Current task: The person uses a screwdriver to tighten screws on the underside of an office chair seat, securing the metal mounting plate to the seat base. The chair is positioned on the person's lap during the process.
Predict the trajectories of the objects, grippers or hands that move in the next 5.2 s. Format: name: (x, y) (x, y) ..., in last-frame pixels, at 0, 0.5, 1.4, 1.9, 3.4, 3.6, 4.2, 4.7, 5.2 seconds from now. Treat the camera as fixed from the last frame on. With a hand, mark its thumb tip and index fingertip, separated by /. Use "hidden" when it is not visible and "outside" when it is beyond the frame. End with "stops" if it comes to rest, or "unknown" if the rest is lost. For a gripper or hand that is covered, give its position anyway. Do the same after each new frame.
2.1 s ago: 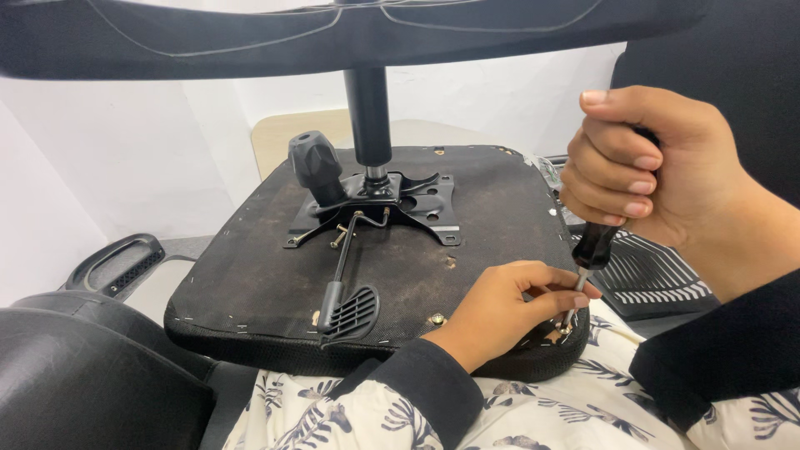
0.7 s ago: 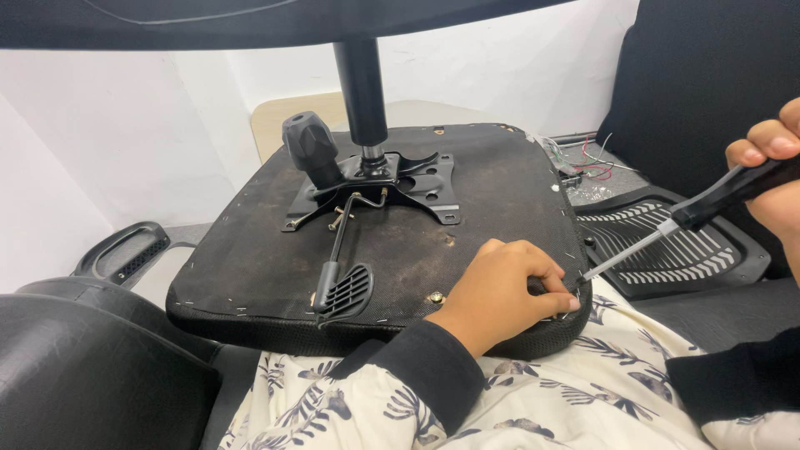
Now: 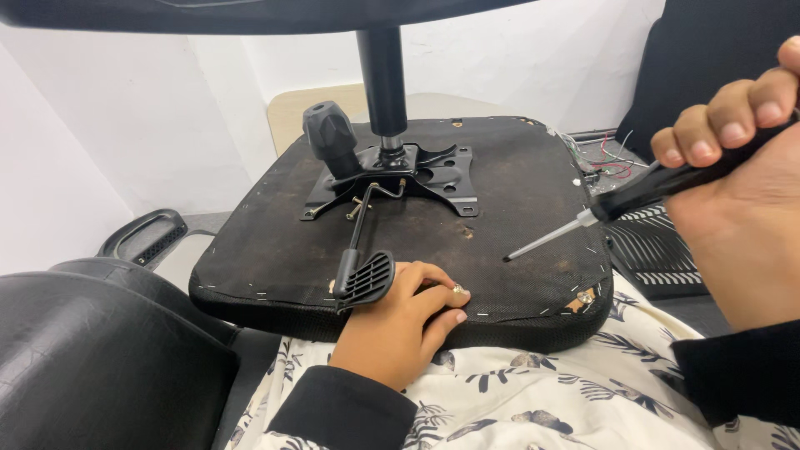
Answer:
black-handled screwdriver: (638, 194) (543, 199) (488, 201) (478, 194) (437, 200) (446, 187) (448, 187) (452, 185) (463, 184)
left hand: (465, 317)/(463, 297) (459, 321)/(449, 297) (453, 304)/(452, 262) (457, 285)/(451, 271) (479, 267)/(462, 255) (467, 240)/(477, 244) (460, 247)/(474, 227) (459, 254)/(476, 237) (469, 254)/(485, 240)
right hand: (784, 72)/(767, 154) (632, 51)/(636, 128) (496, 41)/(532, 123) (481, 63)/(485, 126) (389, 147)/(430, 103) (404, 118)/(429, 81) (432, 134)/(445, 83) (470, 106)/(451, 71) (450, 113)/(457, 80)

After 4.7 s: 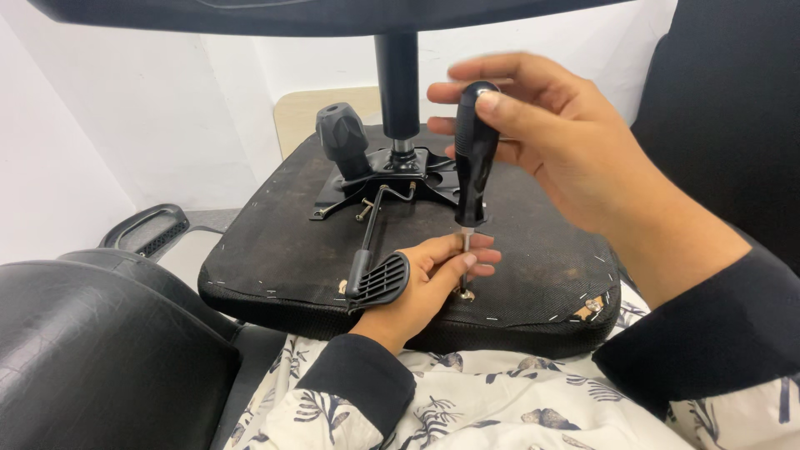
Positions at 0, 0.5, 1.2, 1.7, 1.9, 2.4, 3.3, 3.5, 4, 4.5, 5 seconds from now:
black-handled screwdriver: (472, 188) (484, 187) (497, 194) (480, 193) (486, 193) (493, 201) (559, 235) (558, 235) stops
left hand: (471, 257)/(488, 241) (481, 258)/(497, 244) (487, 275)/(461, 262) (475, 263)/(474, 260) (474, 269)/(480, 263) (492, 289)/(480, 258) (369, 207)/(356, 196) (382, 210)/(371, 194) (379, 209)/(358, 202) (373, 143)/(363, 161) (446, 169)/(433, 163)
right hand: (495, 110)/(477, 75) (476, 116)/(483, 84) (492, 99)/(505, 93) (472, 107)/(469, 82) (515, 103)/(504, 86) (462, 127)/(531, 98) (599, 179)/(601, 192) stops

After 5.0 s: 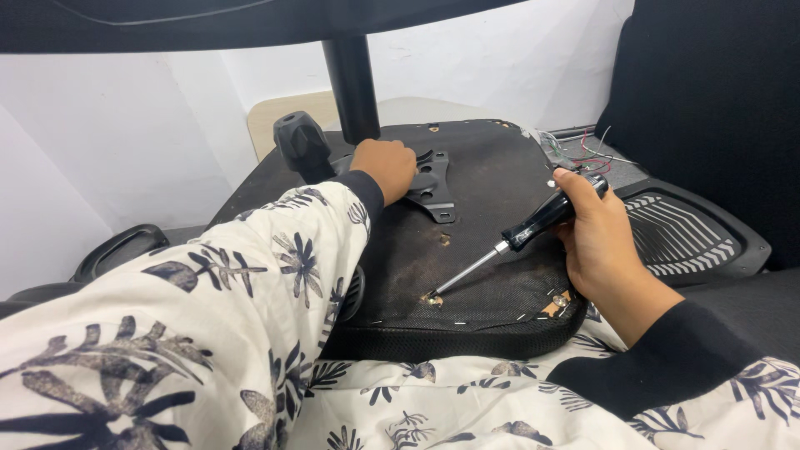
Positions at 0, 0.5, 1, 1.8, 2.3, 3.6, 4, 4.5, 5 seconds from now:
black-handled screwdriver: (524, 233) (548, 221) (524, 214) (506, 246) (469, 264) (609, 297) (634, 343) (470, 193) (466, 195)
black office chair seat with plate and pedestal: (379, 220) (379, 220) (353, 225) (330, 226) (327, 227) (376, 222) (371, 227) (381, 231) (390, 223)
left hand: (417, 170)/(404, 165) (330, 171)/(327, 174) (147, 230)/(127, 243) (182, 237)/(183, 251) (180, 212)/(176, 235) (209, 209)/(247, 246) (206, 194)/(250, 223) (204, 239)/(207, 244) (263, 297)/(219, 289)
right hand: (563, 174)/(562, 185) (586, 161)/(586, 171) (532, 158)/(536, 173) (510, 191)/(516, 200) (472, 201)/(478, 207) (561, 242)/(572, 248) (567, 289)/(569, 300) (455, 211)/(459, 194) (450, 219)/(469, 202)

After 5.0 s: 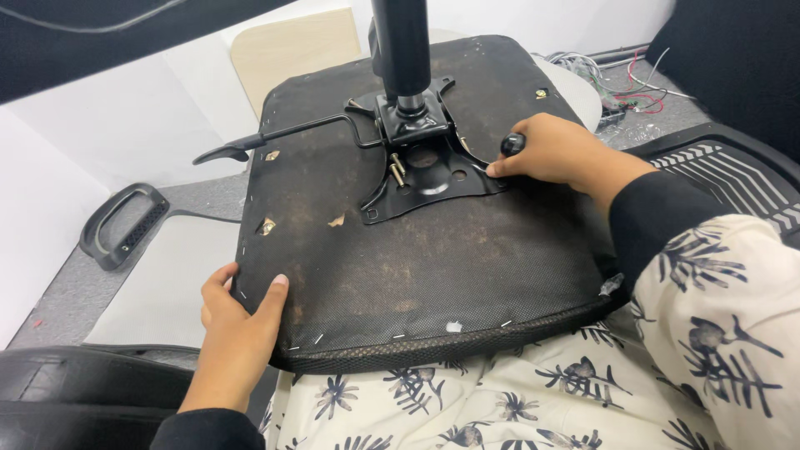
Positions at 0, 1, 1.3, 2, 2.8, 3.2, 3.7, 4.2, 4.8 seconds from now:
black-handled screwdriver: (514, 145) (709, 255) (701, 245) (741, 248) (751, 255) (751, 258) (744, 280) (768, 274) (778, 244)
black office chair seat with plate and pedestal: (419, 181) (413, 184) (404, 183) (388, 176) (418, 176) (426, 179) stops
brass screw: hidden hidden hidden hidden hidden hidden (678, 265) (686, 265) (700, 256)
left hand: (280, 282)/(227, 271) (204, 254)/(205, 269) (198, 261)/(195, 277) (202, 269)/(190, 275) (247, 289)/(212, 297) (294, 262)/(254, 227) (615, 218)/(626, 198) (637, 248)/(633, 234) (664, 256)/(639, 240)
right hand: (494, 177)/(515, 154) (599, 220)/(623, 227) (594, 222)/(615, 228) (621, 221)/(637, 222) (627, 206)/(638, 206) (630, 220)/(640, 226) (633, 231)/(649, 229) (648, 241)/(665, 244) (687, 190)/(693, 207)

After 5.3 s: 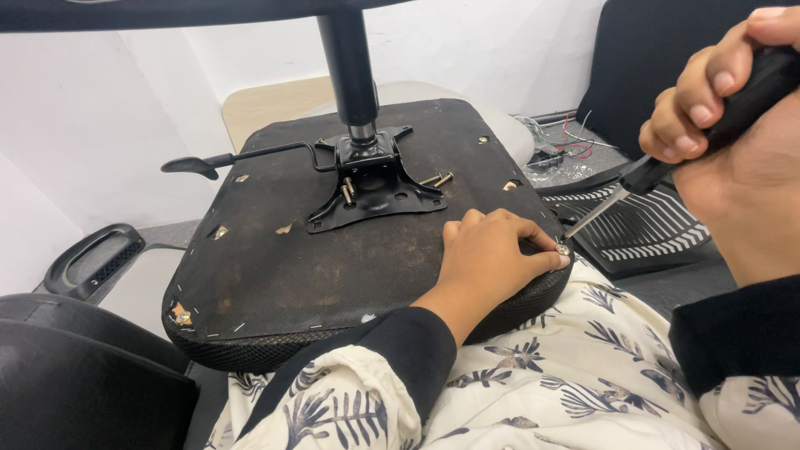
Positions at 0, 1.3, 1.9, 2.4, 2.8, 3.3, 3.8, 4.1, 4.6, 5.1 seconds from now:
black-handled screwdriver: (669, 159) (649, 165) (589, 159) (615, 153) (614, 152) (618, 146) (624, 150) (620, 154) (612, 153) (624, 153)
left hand: (564, 265)/(550, 263) (564, 267)/(551, 254) stops
right hand: (762, 43)/(739, 118) (738, 29)/(713, 105) (649, 58)/(584, 54) (664, 53)/outside (634, 60)/(664, 29) (700, 47)/(666, 9) (718, 55)/(672, 18) (634, 66)/(694, 37) (663, 66)/(666, 36) (716, 78)/(695, 12)

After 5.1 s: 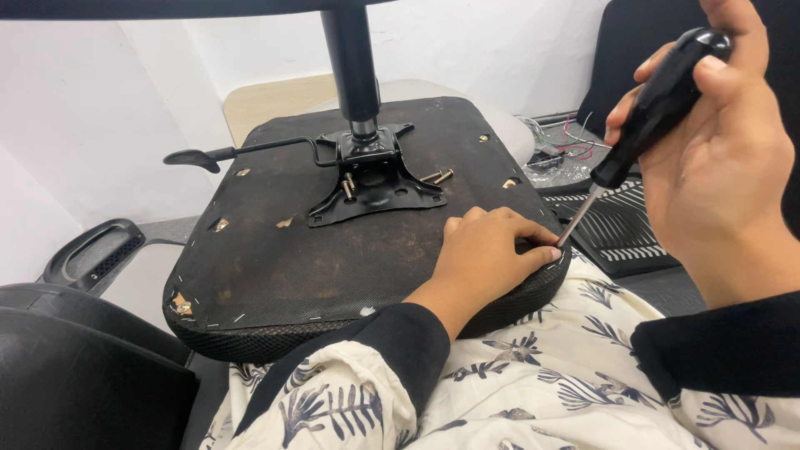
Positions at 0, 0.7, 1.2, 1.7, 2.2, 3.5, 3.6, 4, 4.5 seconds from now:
black-handled screwdriver: (626, 150) (620, 146) (633, 156) (585, 153) (569, 158) (596, 150) (592, 146) (606, 152) (607, 152)
right hand: (719, 76)/(699, 11) (710, 53)/(677, 3) (656, 54)/(692, 45) (613, 65)/(613, 44) (591, 48)/(535, 71) (644, 46)/(619, 7) (651, 47)/(598, 19) (602, 58)/(650, 19) (626, 63)/(666, 43)

